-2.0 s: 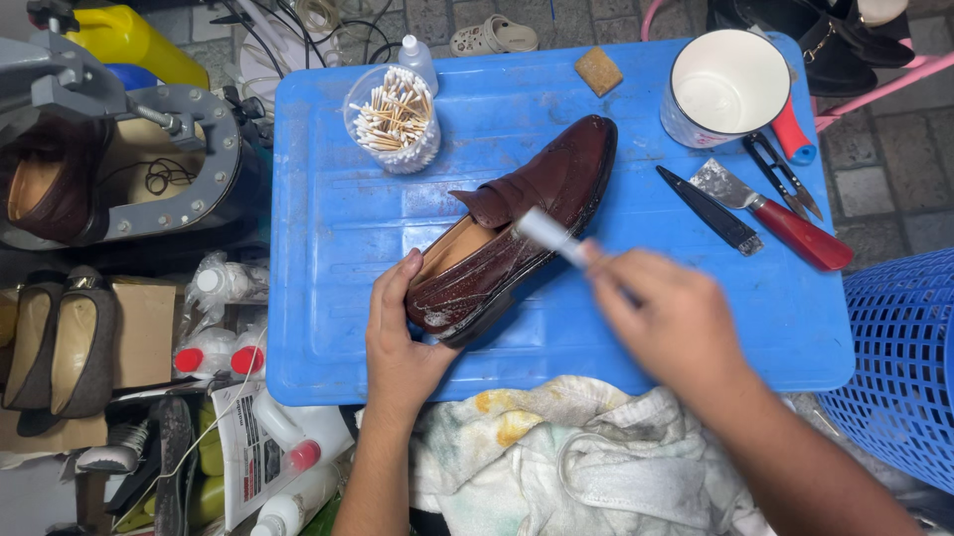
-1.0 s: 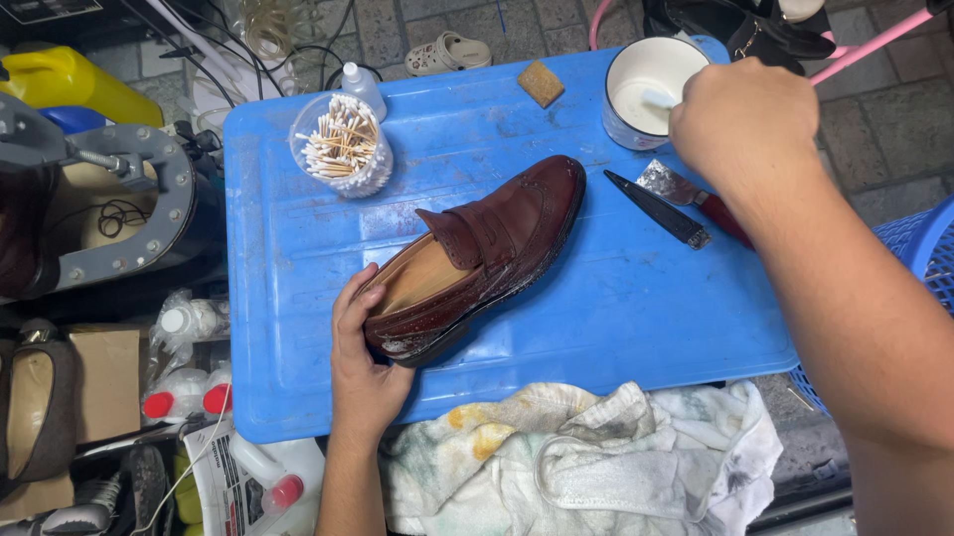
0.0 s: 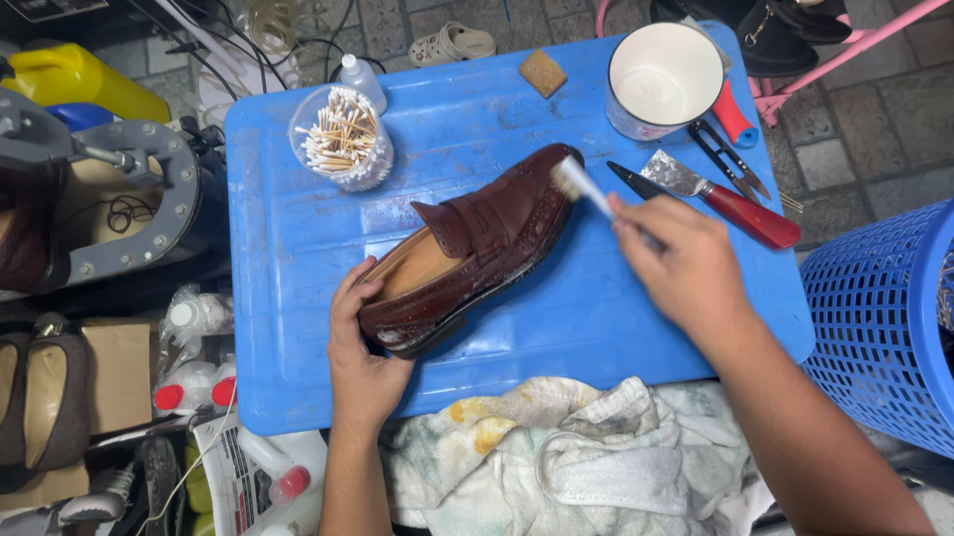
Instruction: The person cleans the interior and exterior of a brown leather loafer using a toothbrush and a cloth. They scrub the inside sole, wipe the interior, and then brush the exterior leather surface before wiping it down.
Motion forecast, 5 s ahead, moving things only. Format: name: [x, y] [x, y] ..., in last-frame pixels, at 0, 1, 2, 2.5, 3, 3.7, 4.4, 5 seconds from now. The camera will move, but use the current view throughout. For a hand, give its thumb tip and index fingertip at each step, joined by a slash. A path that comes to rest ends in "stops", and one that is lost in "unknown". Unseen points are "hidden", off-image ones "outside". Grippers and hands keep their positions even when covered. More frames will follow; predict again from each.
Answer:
brown leather loafer: [474, 250] [489, 260] [489, 261] [490, 262] [492, 258] [490, 260] [505, 253] [500, 253]
white toothbrush: [614, 213] [606, 225] [575, 271] [554, 303] [554, 287] [570, 285] [552, 281] [550, 307]
left hand: [422, 325]/[375, 283] [414, 343]/[426, 317] [419, 340]/[425, 313] [417, 343]/[423, 313] [419, 343]/[429, 313] [405, 379]/[427, 314] [486, 231]/[511, 249] [466, 217]/[497, 254]
right hand: [615, 231]/[612, 209] [611, 245]/[608, 228] [585, 286]/[584, 265] [562, 322]/[556, 293] [560, 302]/[556, 287] [575, 301]/[572, 278] [560, 306]/[559, 295] [552, 317]/[550, 308]

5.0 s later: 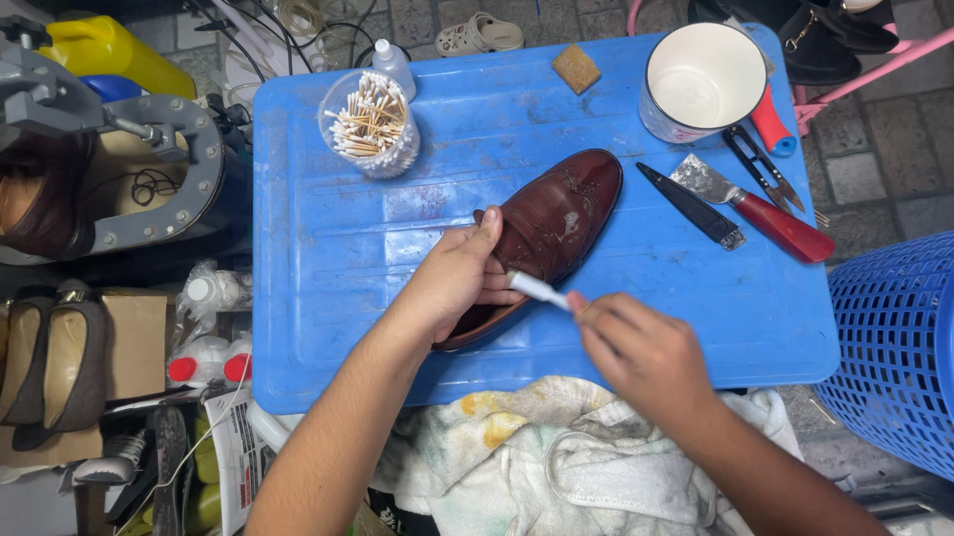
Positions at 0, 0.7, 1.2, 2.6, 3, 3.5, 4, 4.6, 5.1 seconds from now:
brown leather loafer: [523, 247] [525, 250] [522, 250] [522, 240] [513, 232] [509, 224] [505, 213] stops
white toothbrush: [574, 305] [588, 299] [629, 253] [598, 285] [591, 263] [577, 274] [574, 294] [511, 345] [511, 331]
left hand: [491, 209]/[520, 249] [493, 218]/[524, 249] [494, 213]/[529, 241] [513, 220]/[524, 222] [493, 199]/[506, 207] [490, 196]/[509, 203] [454, 331]/[397, 260] [482, 329]/[411, 263] [484, 329]/[408, 260]
right hand: [575, 316]/[574, 307] [588, 310]/[587, 303] [631, 271]/[629, 254] [597, 296]/[591, 283] [595, 277]/[591, 270] [582, 290]/[578, 271] [578, 309]/[575, 297] [522, 365]/[519, 347] [517, 344]/[511, 326]

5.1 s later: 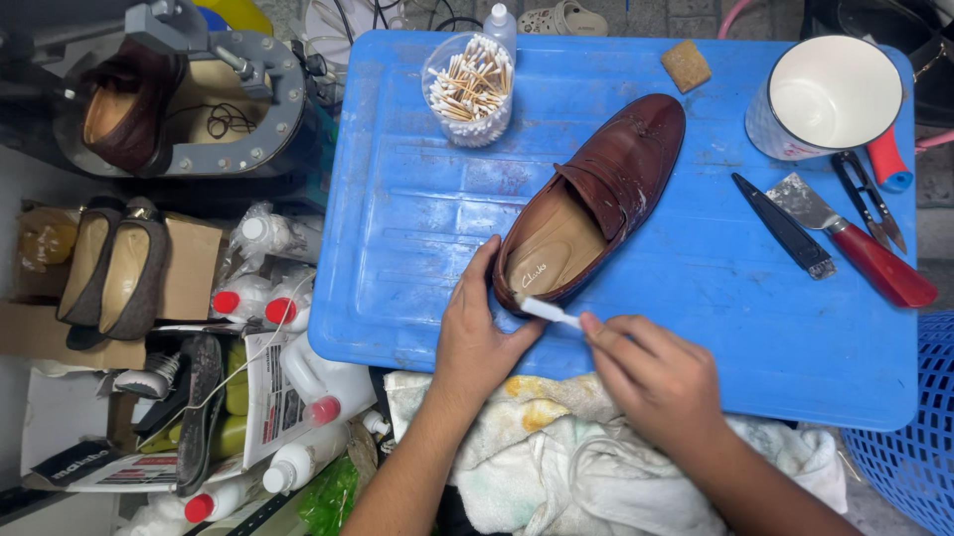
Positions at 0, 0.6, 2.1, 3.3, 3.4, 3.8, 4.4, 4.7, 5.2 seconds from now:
brown leather loafer: [589, 204] [584, 197] [613, 188] [582, 202] [578, 198] [581, 196] [582, 197] [579, 205] [576, 232]
white toothbrush: [586, 325] [592, 305] [643, 282] [838, 112] [877, 93] [576, 293] [683, 220] [663, 253] [736, 200]
left hand: [548, 319]/[489, 236] [561, 304]/[465, 212] [597, 297]/[532, 186] [543, 309]/[459, 227] [543, 303]/[458, 227] [550, 305]/[465, 229] [550, 307]/[467, 231] [536, 313]/[461, 233] [510, 324]/[452, 243]
right hand: [589, 339]/[587, 320] [596, 327]/[592, 304] [657, 311]/[637, 270] [866, 119]/[880, 102] [892, 120]/[892, 95] [600, 318]/[586, 279] [669, 256]/[664, 222] [666, 277]/[658, 251] [736, 221]/[738, 194]

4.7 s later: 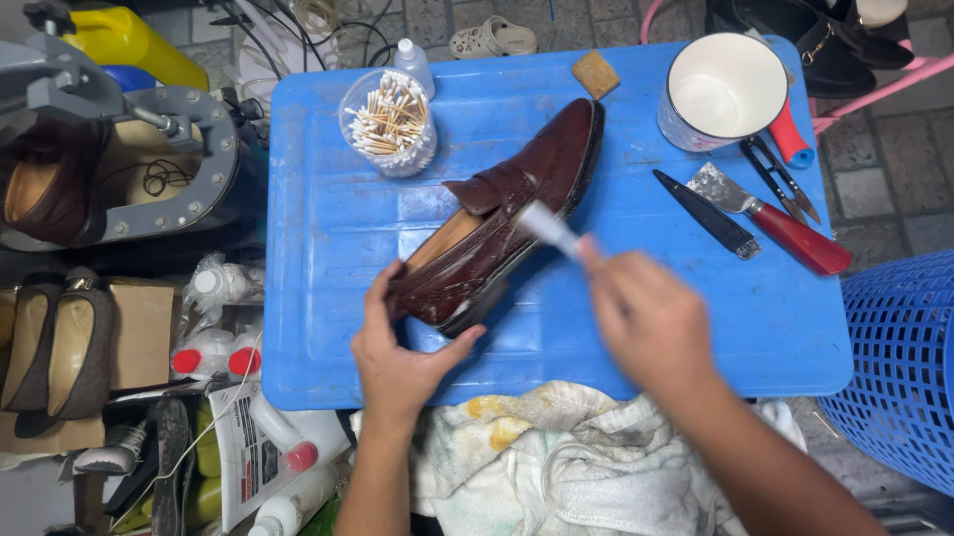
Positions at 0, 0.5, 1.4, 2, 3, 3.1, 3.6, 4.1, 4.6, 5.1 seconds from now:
brown leather loafer: [504, 219] [505, 245] [520, 249] [515, 228] [514, 216] [520, 220] stops
white toothbrush: [584, 255] [652, 193] [620, 268] [579, 276] [627, 249] [657, 234] [702, 280] stops
stained white cloth: [584, 462] [584, 462] [584, 462] [584, 462] [584, 462] [584, 462] [584, 462] [594, 441] [618, 438] [646, 416]
left hand: [480, 327]/[395, 260] [458, 342]/[386, 272] [465, 346]/[407, 281] [489, 334]/[399, 260] [487, 317]/[397, 243] [486, 320]/[408, 249] [467, 346]/[397, 271] [530, 426]/[521, 386] [510, 314]/[514, 296] [560, 229]/[531, 245]
right hand: [593, 277]/[581, 254] [651, 215]/[648, 190] [612, 295]/[609, 265] [573, 300]/[565, 279] [609, 266]/[602, 236] [634, 245]/[634, 215] [631, 317]/[633, 282] [677, 369]/[664, 349] [731, 443]/[667, 372] [747, 258]/[708, 256]

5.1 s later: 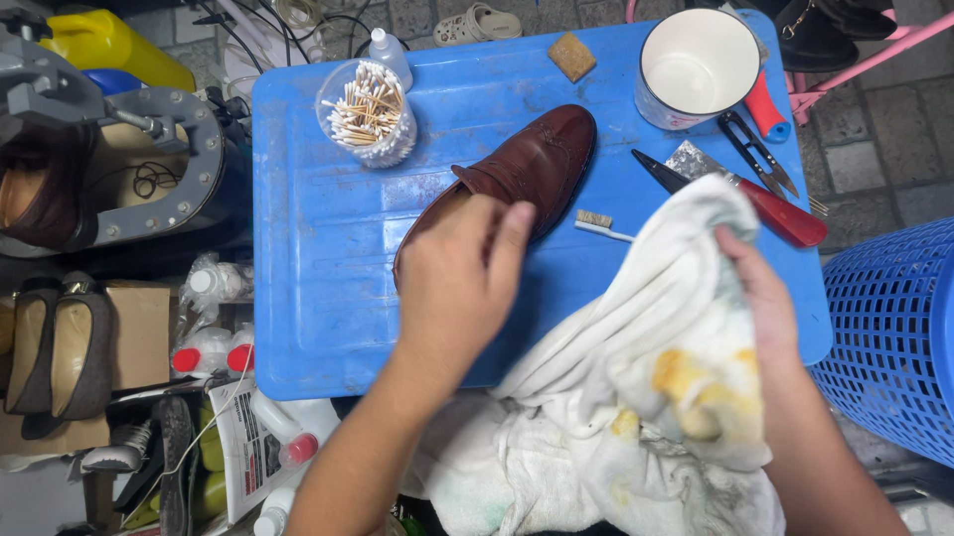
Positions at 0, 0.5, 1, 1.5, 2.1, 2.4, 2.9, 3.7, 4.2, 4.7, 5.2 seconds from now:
brown leather loafer: [499, 197] [505, 207] [503, 209] [506, 208] [495, 199] [474, 189] [471, 186] [477, 179] [479, 173] stops
stained white cloth: [634, 395] [601, 378] [579, 394] [577, 394] [567, 401] [539, 420] [542, 408] [535, 422] stops
left hand: [528, 208]/[503, 227] [498, 163]/[525, 175] [487, 168]/[518, 181] [481, 164]/[514, 185] [433, 152]/[493, 170] [399, 133]/[471, 155] [439, 164]/[478, 164] [442, 165]/[482, 159] [443, 161]/[481, 152] [451, 160]/[486, 148] [463, 161]/[493, 151]
right hand: [724, 232]/[687, 233] [638, 164]/[617, 141] [561, 235]/[540, 201] [580, 228]/[587, 187] [557, 258]/[550, 184] [504, 329]/[462, 274] [536, 259]/[519, 187] [484, 326]/[456, 298] [465, 324]/[465, 305] [459, 321]/[467, 292] [455, 285]/[467, 268]

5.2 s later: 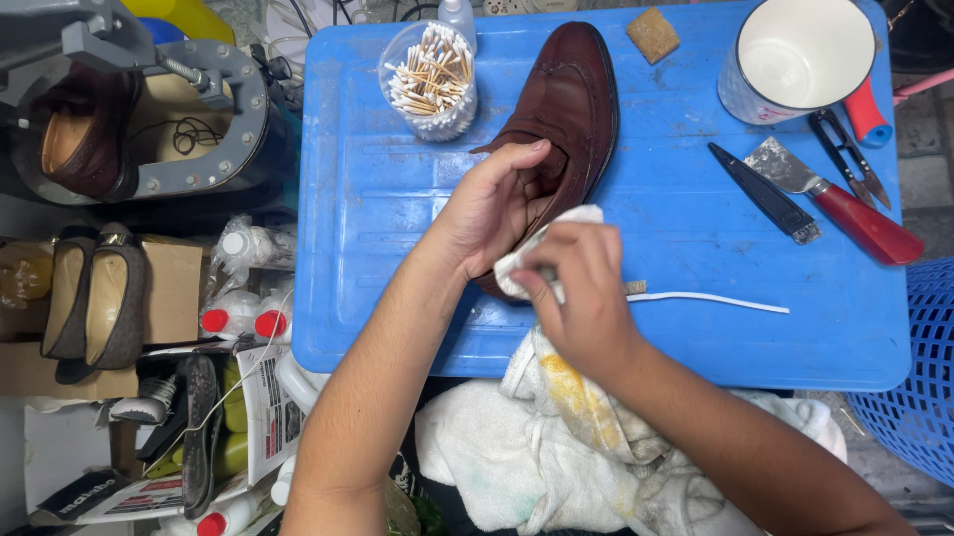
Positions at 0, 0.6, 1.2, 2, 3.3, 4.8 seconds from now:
brown leather loafer: [555, 159] [554, 161] [545, 164] [585, 145] [603, 142] [530, 215]
stained white cloth: [581, 420] [584, 425] [596, 394] [621, 413] [629, 420] [602, 428]
left hand: [537, 143]/[565, 136] [535, 148]/[566, 135] [561, 196]/[570, 185] [583, 91]/[598, 83] [602, 128]/[610, 109] [459, 295]/[462, 274]
right hand: [513, 276]/[528, 259] [531, 330]/[521, 301] [672, 250]/[673, 212] [666, 288]/[707, 261] [628, 284]/[637, 270] [605, 370]/[584, 318]

